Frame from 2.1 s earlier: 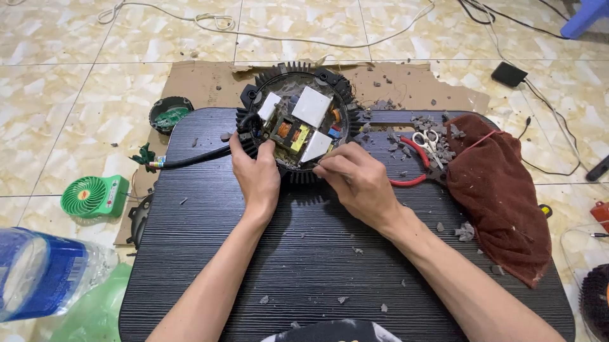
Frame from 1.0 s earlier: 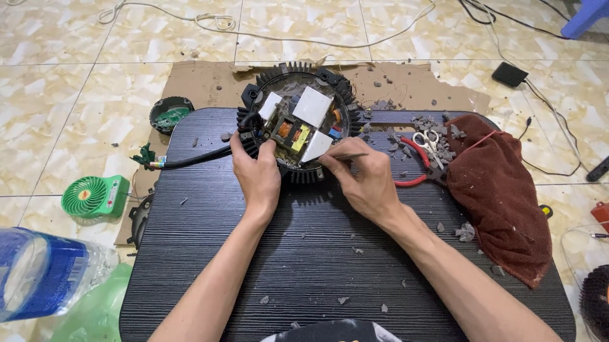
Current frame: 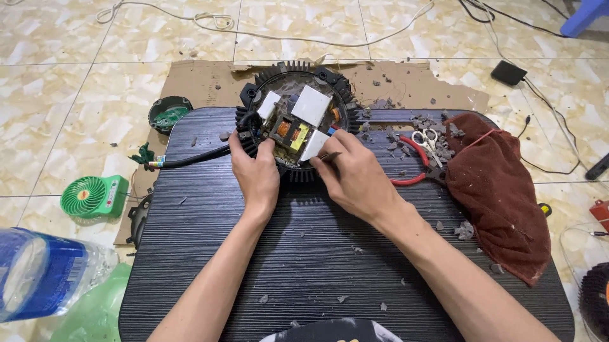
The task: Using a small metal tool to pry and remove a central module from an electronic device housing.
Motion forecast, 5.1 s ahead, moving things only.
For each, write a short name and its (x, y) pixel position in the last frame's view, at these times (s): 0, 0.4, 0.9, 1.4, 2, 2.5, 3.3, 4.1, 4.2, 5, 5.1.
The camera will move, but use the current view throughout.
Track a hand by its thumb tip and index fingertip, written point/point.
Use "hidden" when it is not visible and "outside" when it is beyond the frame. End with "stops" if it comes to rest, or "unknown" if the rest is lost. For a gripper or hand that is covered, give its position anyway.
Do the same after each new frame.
metal tweezers: (327, 159) (337, 146) (370, 144) (369, 159) (351, 166) (346, 165) (343, 161) (356, 152) (359, 154) (386, 147) (382, 151)
right hand: (314, 158)/(320, 157) (318, 150)/(328, 158) (347, 141)/(344, 147) (342, 153)/(348, 154) (331, 160)/(334, 161) (328, 160)/(333, 163) (326, 156)/(330, 162) (332, 155)/(334, 159) (332, 153)/(334, 159) (360, 142)/(364, 136) (347, 150)/(354, 142)

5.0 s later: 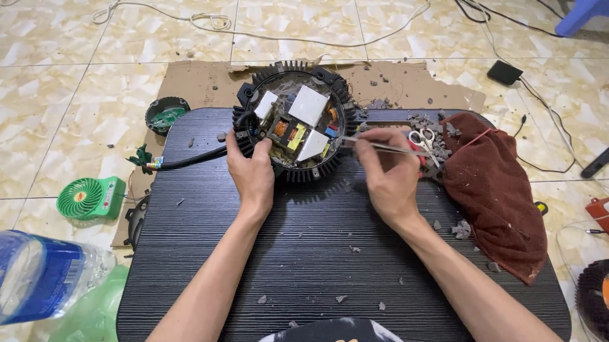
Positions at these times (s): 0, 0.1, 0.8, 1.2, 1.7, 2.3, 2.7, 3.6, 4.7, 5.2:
metal tweezers: (383, 146) (378, 151) (330, 160) (324, 158) (318, 165) (350, 159) (338, 170) (311, 166) (368, 148) (364, 149)
left hand: (268, 143)/(234, 131) (268, 143)/(234, 130) (271, 141)/(232, 130) (270, 140)/(231, 130) (274, 135)/(234, 124) (269, 139)/(234, 128) (269, 139)/(235, 129) (271, 137)/(238, 125) (260, 136)/(245, 119) (263, 129)/(237, 130)
right hand: (356, 141)/(361, 136) (344, 149)/(351, 141) (309, 167)/(316, 157) (304, 166)/(309, 158) (292, 170)/(301, 165) (319, 152)/(329, 152) (310, 164)/(318, 160) (290, 165)/(300, 161) (346, 141)/(350, 141) (341, 146)/(346, 145)

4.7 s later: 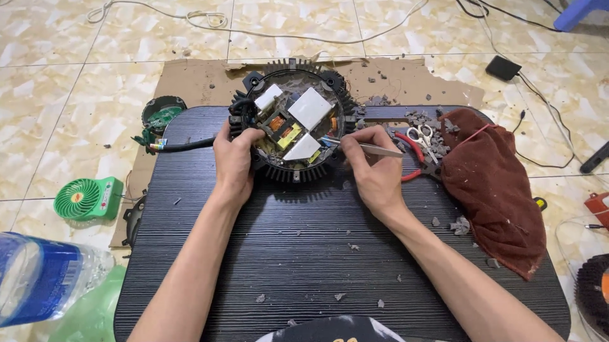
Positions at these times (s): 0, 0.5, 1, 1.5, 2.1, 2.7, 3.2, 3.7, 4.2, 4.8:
metal tweezers: (364, 146) (360, 147) (353, 149) (346, 146) (341, 150) (338, 160) (340, 163) (346, 152) (341, 158) (339, 161)
left hand: (256, 135)/(241, 118) (259, 128)/(233, 129) (257, 126)/(232, 122) (262, 123)/(233, 122) (260, 122)/(230, 121) (258, 130)/(226, 129) (253, 131)/(235, 127) (258, 128)/(227, 127) stops
right hand: (342, 139)/(347, 139) (338, 144)/(343, 143) (325, 159)/(327, 154) (315, 157)/(317, 155) (316, 162)/(317, 158) (313, 167)/(313, 163) (319, 166)/(322, 162) (324, 164)/(329, 158) (319, 170)/(325, 162) (319, 170)/(328, 164)

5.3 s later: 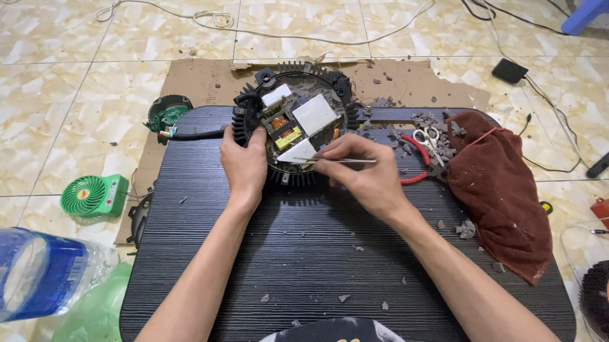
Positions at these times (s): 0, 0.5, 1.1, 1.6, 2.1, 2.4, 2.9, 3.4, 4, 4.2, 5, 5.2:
metal tweezers: (336, 161) (362, 148) (366, 146) (356, 155) (356, 159) (358, 159) (368, 143) (373, 140) (380, 129) (374, 121) (374, 163) (362, 185)
left hand: (267, 124)/(234, 123) (260, 131)/(246, 126) (266, 116)/(262, 115) (273, 128)/(238, 130) (256, 134)/(236, 132) (257, 139)/(234, 135) (256, 139)/(235, 134) (251, 127)/(238, 122) (254, 129)/(248, 125) (264, 124)/(261, 123) (269, 129)/(236, 113) (269, 119)/(240, 106)
right hand: (315, 167)/(323, 159) (342, 151)/(352, 149) (349, 140)/(359, 142) (338, 152)/(348, 152) (334, 166)/(338, 163) (337, 166)/(342, 160) (350, 145)/(359, 135) (352, 137)/(362, 132) (364, 122)/(373, 121) (370, 117)/(376, 115) (372, 143)/(359, 155) (367, 168)/(349, 177)

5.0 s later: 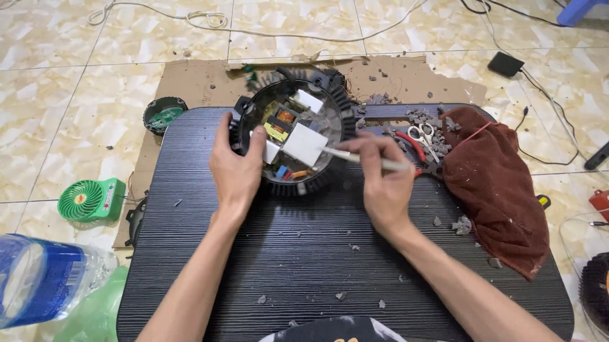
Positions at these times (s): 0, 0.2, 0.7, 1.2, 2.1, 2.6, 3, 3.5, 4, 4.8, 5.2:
round black finned housing with circuit board and cable: (292, 130) (292, 129) (288, 127) (290, 125) (300, 116) (292, 106) (286, 101) (284, 103) (286, 103) (288, 102) (291, 100)
metal tweezers: (366, 160) (355, 182) (368, 109) (370, 124) (378, 150) (371, 151) (353, 155) (365, 151) (358, 158) (357, 165) (345, 156)
left hand: (261, 127)/(227, 113) (261, 117)/(232, 104) (265, 138)/(224, 132) (271, 166)/(241, 156) (275, 145)/(242, 121) (272, 138)/(226, 111) (262, 131)/(223, 98) (275, 138)/(226, 122) (285, 132)/(235, 120) (293, 127)/(240, 120) (298, 123)/(242, 118)
right hand: (364, 139)/(352, 152) (359, 164)/(342, 174) (414, 79)/(365, 89) (416, 100)/(369, 110) (421, 118)/(382, 132) (404, 112)/(364, 115) (380, 115)/(338, 125) (402, 116)/(351, 134) (345, 150)/(341, 153) (351, 153)/(342, 160) (342, 158)/(338, 160)

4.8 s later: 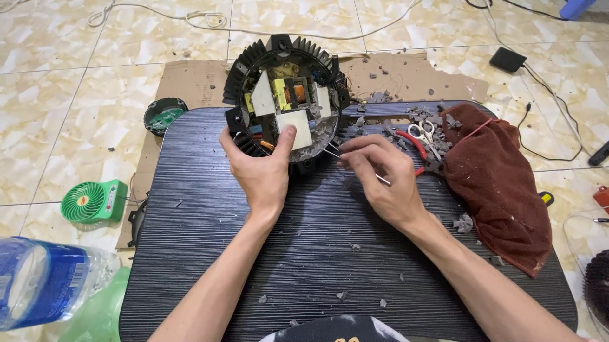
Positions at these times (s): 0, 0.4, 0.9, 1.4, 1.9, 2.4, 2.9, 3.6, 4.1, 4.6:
round black finned housing with circuit board and cable: (285, 103) (289, 101) (288, 100) (287, 98) (294, 94) (287, 96) (294, 92) (300, 91) (301, 91) (290, 95)
metal tweezers: (356, 164) (343, 156) (330, 150) (344, 153) (335, 149) (328, 148) (335, 141) (339, 138) (341, 143) (351, 171)
left hand: (291, 127)/(239, 121) (296, 124)/(240, 119) (299, 124)/(244, 121) (294, 125)/(240, 119) (304, 127)/(249, 114) (300, 125)/(244, 119) (302, 122)/(247, 106) (313, 129)/(257, 111) (314, 129)/(256, 112) (301, 129)/(245, 121)
right hand: (350, 153)/(341, 160) (341, 158)/(337, 160) (320, 168)/(325, 164) (343, 151)/(344, 158) (330, 159)/(335, 164) (321, 165)/(324, 166) (331, 158)/(336, 159) (324, 168)/(328, 169) (331, 177)/(324, 172) (342, 156)/(346, 156)

